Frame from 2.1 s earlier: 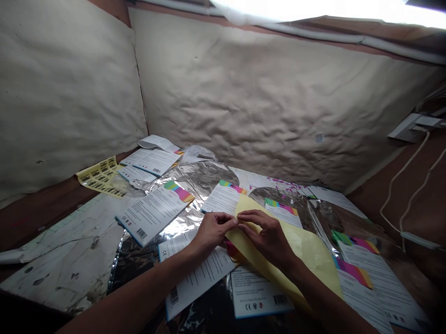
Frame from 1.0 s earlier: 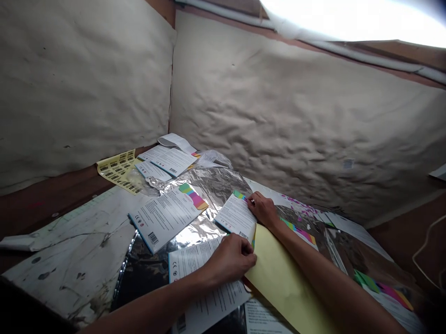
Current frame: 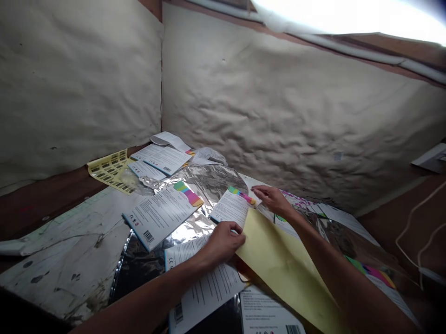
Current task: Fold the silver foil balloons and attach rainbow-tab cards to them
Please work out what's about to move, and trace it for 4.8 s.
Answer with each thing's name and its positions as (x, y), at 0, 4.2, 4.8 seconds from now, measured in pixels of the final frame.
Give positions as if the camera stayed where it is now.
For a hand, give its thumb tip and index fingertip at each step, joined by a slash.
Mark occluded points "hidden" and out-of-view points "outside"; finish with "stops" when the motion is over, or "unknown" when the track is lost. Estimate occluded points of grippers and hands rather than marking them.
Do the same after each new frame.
plain yellow sticker backing sheet: (287, 267) (299, 278) (317, 287)
left hand: (248, 240)/(245, 239) (259, 246)/(250, 239) (269, 252)/(256, 249)
right hand: (254, 194)/(249, 195) (312, 254)/(304, 242) (266, 250)/(259, 245)

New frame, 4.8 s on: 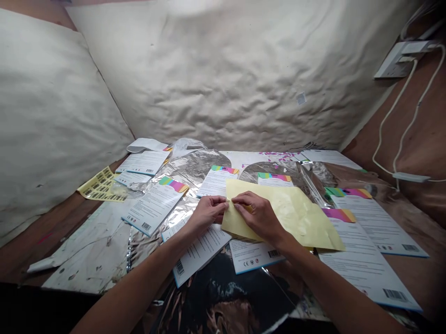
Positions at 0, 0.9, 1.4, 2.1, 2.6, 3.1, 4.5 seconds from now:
plain yellow sticker backing sheet: (279, 215) (280, 213) (271, 216) (267, 213) (268, 212) (267, 212) (271, 216)
white card with rainbow tab: (275, 183) (275, 183) (275, 183) (275, 183) (268, 178) (268, 179) (271, 174)
left hand: (236, 204)/(231, 206) (239, 206)/(237, 212) (228, 203)/(222, 206) (228, 203)/(221, 206) (227, 204)/(222, 206) (226, 198)/(225, 182) (280, 196)/(274, 181)
right hand: (237, 204)/(230, 202) (235, 205)/(233, 204) (277, 169)/(275, 170) (279, 177)/(279, 179) (279, 174)/(280, 174) (280, 173)/(278, 173) (277, 180)/(272, 181)

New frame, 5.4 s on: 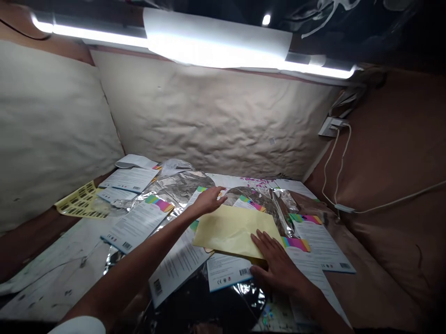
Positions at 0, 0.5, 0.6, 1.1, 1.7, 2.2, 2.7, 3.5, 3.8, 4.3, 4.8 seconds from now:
plain yellow sticker backing sheet: (238, 231) (228, 224) (228, 222) (226, 244) (228, 246) (230, 246) (226, 249) (227, 246) (183, 174) (188, 182) (187, 182)
left hand: (227, 198)/(225, 190) (204, 219)/(198, 192) (204, 214)/(195, 192) (202, 220)/(198, 197) (203, 210)/(203, 214) (204, 210)/(206, 213) (203, 211)/(202, 220) (201, 213)/(204, 212) (163, 193)/(161, 184) (174, 196)/(170, 189) (173, 195)/(170, 187)
right hand: (253, 264)/(252, 234) (247, 246)/(244, 228) (247, 232)/(245, 218) (221, 213)/(220, 203) (223, 214)/(221, 209) (216, 222)/(209, 213) (204, 213)/(200, 209) (209, 206)/(207, 207) (209, 212)/(205, 212) (198, 235)/(194, 235) (202, 248)/(192, 241)

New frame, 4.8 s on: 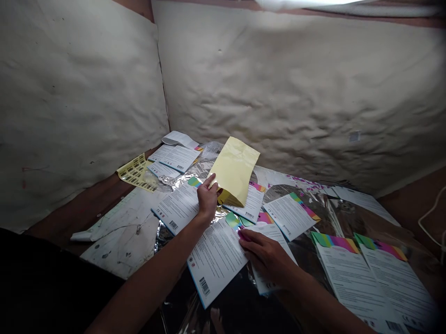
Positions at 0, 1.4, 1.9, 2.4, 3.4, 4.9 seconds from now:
plain yellow sticker backing sheet: (234, 172) (258, 194) (262, 194) (262, 194) (267, 198) (265, 196)
left hand: (218, 183)/(214, 173) (240, 198)/(239, 199) (242, 201)/(241, 202) (245, 202)/(243, 204) (261, 216)/(260, 217) (254, 211)/(254, 211)
right hand: (249, 252)/(238, 240) (264, 217)/(250, 210) (271, 217)/(256, 207) (272, 219)/(255, 208) (261, 219)/(258, 213) (280, 249)/(272, 246)

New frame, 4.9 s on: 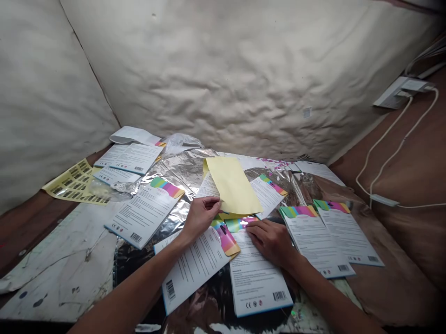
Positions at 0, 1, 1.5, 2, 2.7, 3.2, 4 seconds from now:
plain yellow sticker backing sheet: (233, 185) (232, 188) (238, 190) stops
left hand: (223, 202)/(224, 202) (222, 202)/(220, 204) (228, 204)/(224, 208) (226, 203)/(227, 208) (228, 207)/(227, 212) (228, 206)/(227, 212) (228, 213)/(233, 212)
right hand: (252, 232)/(245, 231) (224, 214)/(217, 203) (230, 211)/(223, 203) (229, 211)/(225, 204) (229, 211)/(226, 206) (229, 211)/(226, 207) (234, 206)/(231, 208)

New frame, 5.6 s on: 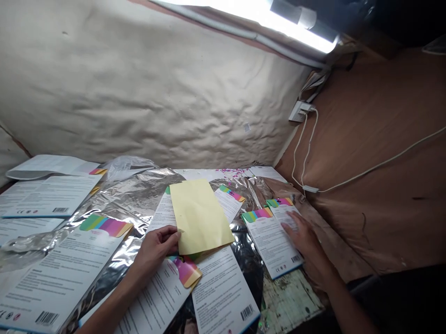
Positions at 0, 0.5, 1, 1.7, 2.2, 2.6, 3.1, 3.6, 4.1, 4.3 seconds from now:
plain yellow sticker backing sheet: (199, 216) (196, 215) (188, 218) (162, 217) (165, 215) (164, 213) (150, 225) stops
white card with rainbow tab: (290, 223) (271, 236) (244, 255) (227, 263) stops
left hand: (186, 231)/(185, 234) (177, 232)/(177, 225) (172, 228)/(173, 226) (186, 236)/(189, 228) (190, 239)/(192, 233) (188, 236)/(189, 231) (189, 239)/(192, 246) (188, 239)/(174, 261) (189, 239)/(181, 258) (188, 239)/(180, 257)

